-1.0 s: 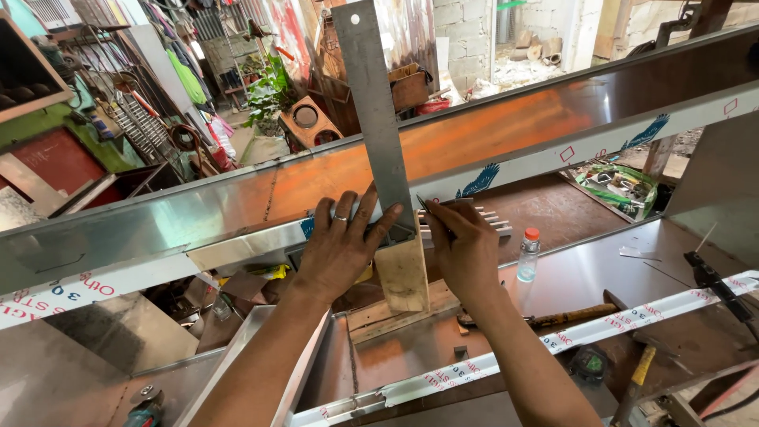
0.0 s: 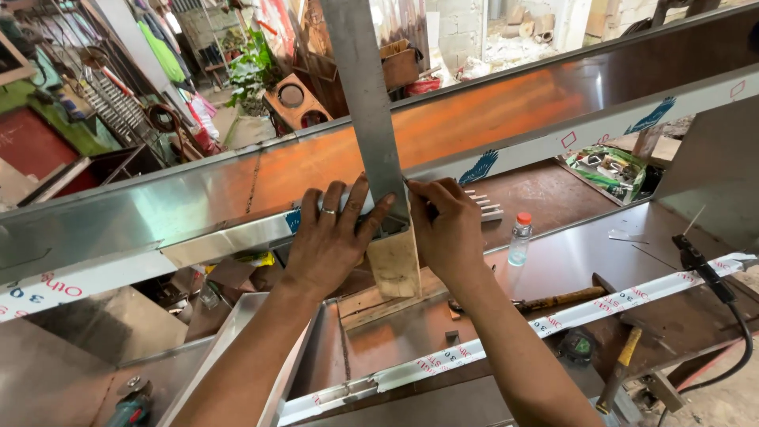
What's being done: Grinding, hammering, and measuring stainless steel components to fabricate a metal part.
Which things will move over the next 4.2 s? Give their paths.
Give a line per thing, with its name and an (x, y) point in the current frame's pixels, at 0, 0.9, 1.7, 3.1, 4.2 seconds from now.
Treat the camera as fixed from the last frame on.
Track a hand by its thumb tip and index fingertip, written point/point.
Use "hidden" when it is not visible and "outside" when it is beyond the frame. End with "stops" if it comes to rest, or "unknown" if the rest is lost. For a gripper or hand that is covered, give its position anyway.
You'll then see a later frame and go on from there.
steel try square: (372, 125) (384, 161) (370, 171) (366, 167) (355, 228)
thin metal scriber: (410, 187) (456, 250) (416, 174) (430, 180) (418, 262)
left hand: (354, 224)/(388, 195) (357, 227)/(376, 169) (340, 212)/(354, 185) (338, 214)/(352, 186) (329, 211)/(300, 188)
right hand: (414, 197)/(413, 189) (456, 260)/(455, 245) (428, 172)/(420, 170) (457, 194)/(459, 191) (436, 288)/(420, 272)

